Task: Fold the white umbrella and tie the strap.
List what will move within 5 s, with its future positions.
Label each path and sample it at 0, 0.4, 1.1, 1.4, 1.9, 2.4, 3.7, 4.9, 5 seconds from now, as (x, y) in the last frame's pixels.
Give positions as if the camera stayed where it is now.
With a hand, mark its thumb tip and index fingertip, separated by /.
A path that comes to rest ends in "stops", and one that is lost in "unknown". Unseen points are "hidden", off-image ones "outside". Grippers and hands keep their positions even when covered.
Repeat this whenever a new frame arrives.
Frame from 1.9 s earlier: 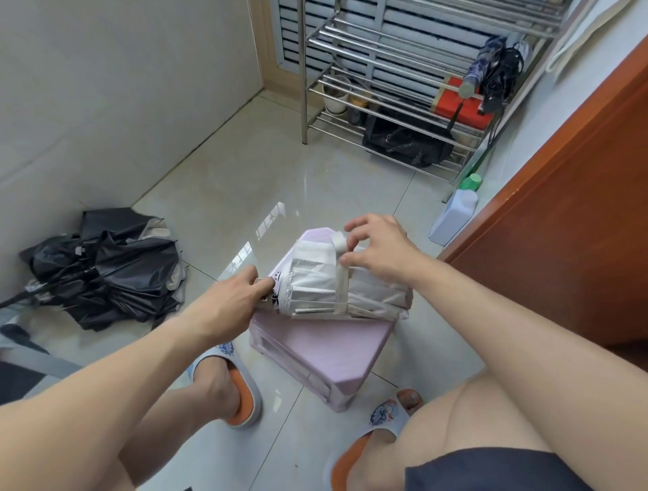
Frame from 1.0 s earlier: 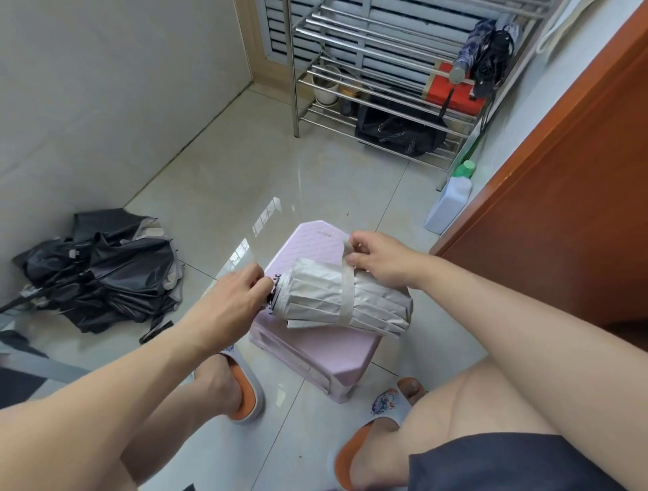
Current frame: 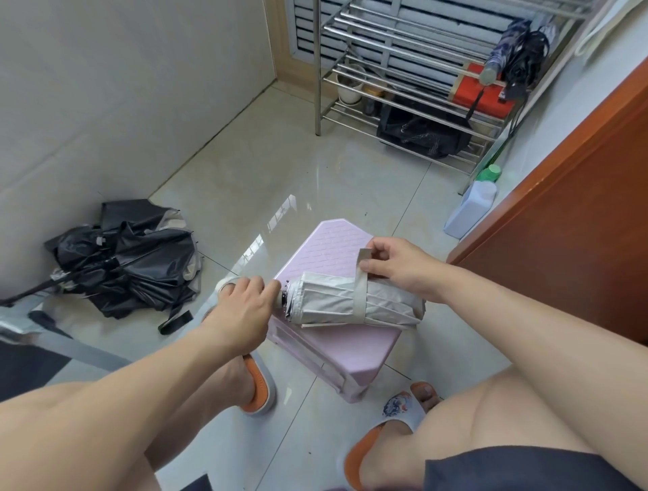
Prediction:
white folding umbrella: (350, 301) (344, 288) (348, 299) (350, 293) (350, 296) (349, 295) (339, 282) stops
left hand: (250, 316)/(271, 291) (225, 297)/(251, 289) (275, 324)/(274, 303) (282, 325)/(279, 304) (282, 327)/(279, 305) (282, 327)/(278, 305) (306, 278)/(307, 265) (302, 267)/(299, 276) (301, 272)/(296, 279)
right hand: (361, 266)/(361, 264) (357, 271)/(363, 270) (367, 309)/(373, 307) (362, 302)/(370, 303) (361, 284)/(363, 281) (357, 281)/(364, 280) (400, 270)/(402, 270) (390, 268)/(394, 274) (394, 267)/(396, 275)

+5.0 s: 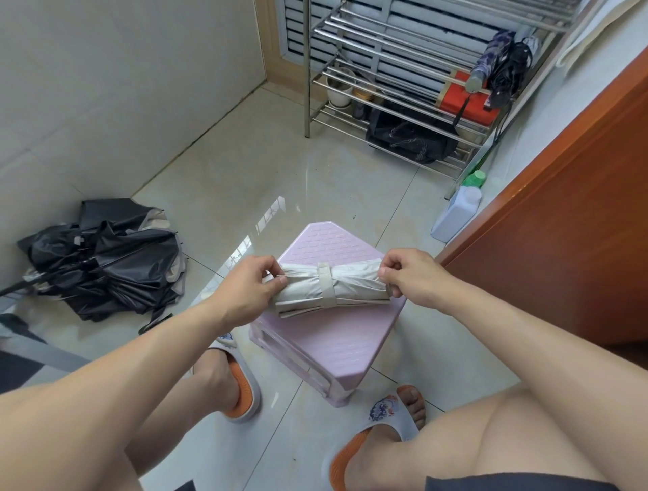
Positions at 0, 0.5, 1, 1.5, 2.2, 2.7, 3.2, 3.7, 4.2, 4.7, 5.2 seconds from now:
left hand: (287, 275)/(282, 281) (266, 286)/(280, 291) (282, 267)/(282, 272) (301, 280)/(291, 286) (306, 312)/(302, 298) (282, 267)/(284, 269) (279, 263)/(281, 269) (296, 279)/(292, 273) (297, 271)/(292, 266) (275, 270)/(269, 279) (275, 262)/(278, 266)
right hand: (380, 271)/(382, 278) (372, 284)/(378, 280) (377, 281)/(385, 286) (363, 294)/(377, 284) (379, 274)/(377, 272) (367, 287)/(371, 271) (371, 262)/(379, 272) (369, 265)/(371, 262) (387, 280)/(382, 279) (371, 268)/(377, 277) (382, 278)/(379, 276)

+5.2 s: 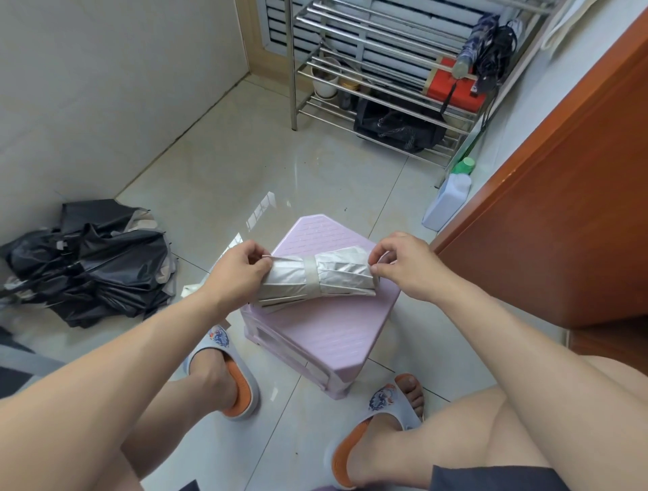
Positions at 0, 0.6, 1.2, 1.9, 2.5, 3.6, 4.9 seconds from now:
left hand: (267, 257)/(271, 262) (268, 257)/(268, 262) (268, 258)/(269, 263) (266, 256)/(265, 261) (281, 260)/(279, 256) (288, 279)/(286, 264) (266, 254)/(264, 255)
right hand: (377, 269)/(374, 266) (371, 273)/(367, 273) (365, 272)/(365, 273) (367, 254)/(366, 264) (375, 250)/(374, 249) (358, 262)/(366, 271) (361, 266)/(367, 271)

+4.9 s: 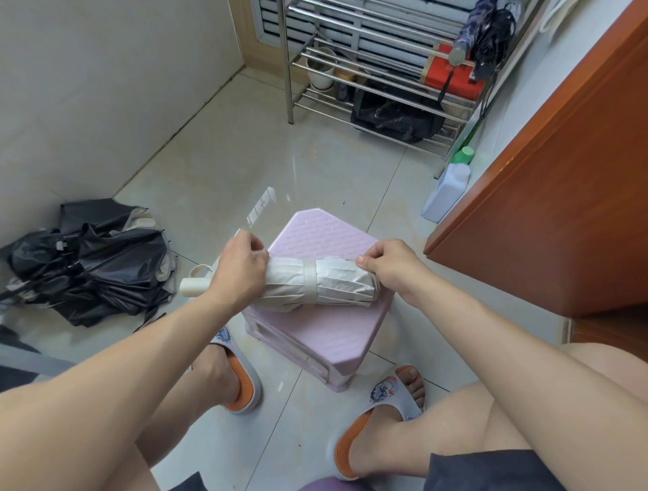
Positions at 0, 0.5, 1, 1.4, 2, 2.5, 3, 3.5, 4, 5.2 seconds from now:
left hand: (262, 250)/(261, 250) (287, 264)/(279, 267) (279, 257)/(269, 268) (280, 255)/(270, 266) (280, 253)/(270, 265) (279, 250)/(270, 263) (268, 248)/(266, 259) (277, 260)/(273, 258) (275, 260)/(269, 258) (267, 244)/(259, 255)
right hand: (358, 259)/(364, 264) (359, 297)/(364, 292) (369, 286)/(363, 280) (373, 282)/(362, 277) (367, 284)/(365, 279) (370, 280)/(367, 279) (358, 267)/(366, 275) (367, 251)/(366, 255) (379, 283)/(368, 279) (369, 263)/(371, 273)

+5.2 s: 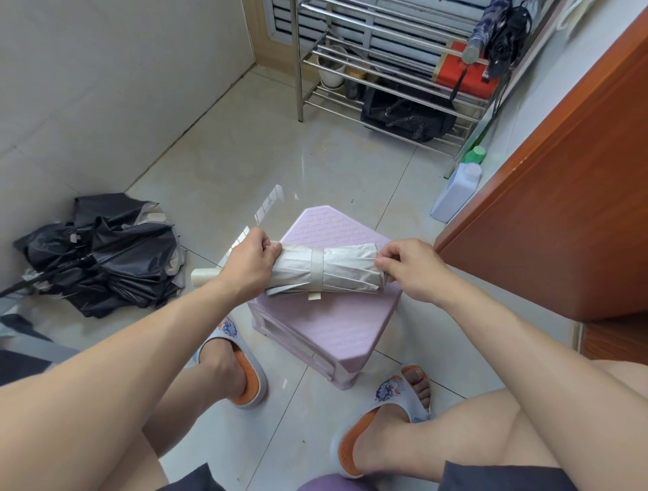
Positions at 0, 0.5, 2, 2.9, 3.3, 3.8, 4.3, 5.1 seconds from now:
left hand: (276, 240)/(268, 251) (284, 258)/(289, 246) (290, 258)/(284, 258) (274, 252)/(275, 259) (276, 251)/(275, 259) (273, 249)/(273, 258) (272, 244)/(272, 253) (287, 258)/(287, 247)
right hand: (377, 262)/(379, 271) (378, 234)/(378, 235) (364, 275)/(376, 271) (379, 274)/(377, 270) (381, 269)/(377, 268) (381, 268)/(377, 267) (372, 260)/(375, 264) (389, 272)/(381, 267)

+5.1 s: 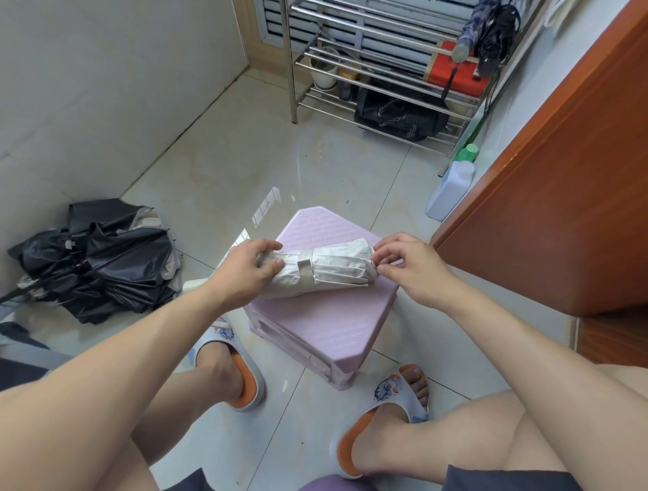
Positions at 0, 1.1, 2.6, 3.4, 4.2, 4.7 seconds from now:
left hand: (280, 260)/(281, 248) (272, 241)/(281, 250) (261, 252)/(265, 253) (275, 256)/(272, 263) stops
right hand: (382, 271)/(373, 266) (376, 259)/(373, 258) (368, 262)/(370, 264) (366, 262)/(364, 261) (367, 273)/(364, 266) (366, 277)/(364, 275)

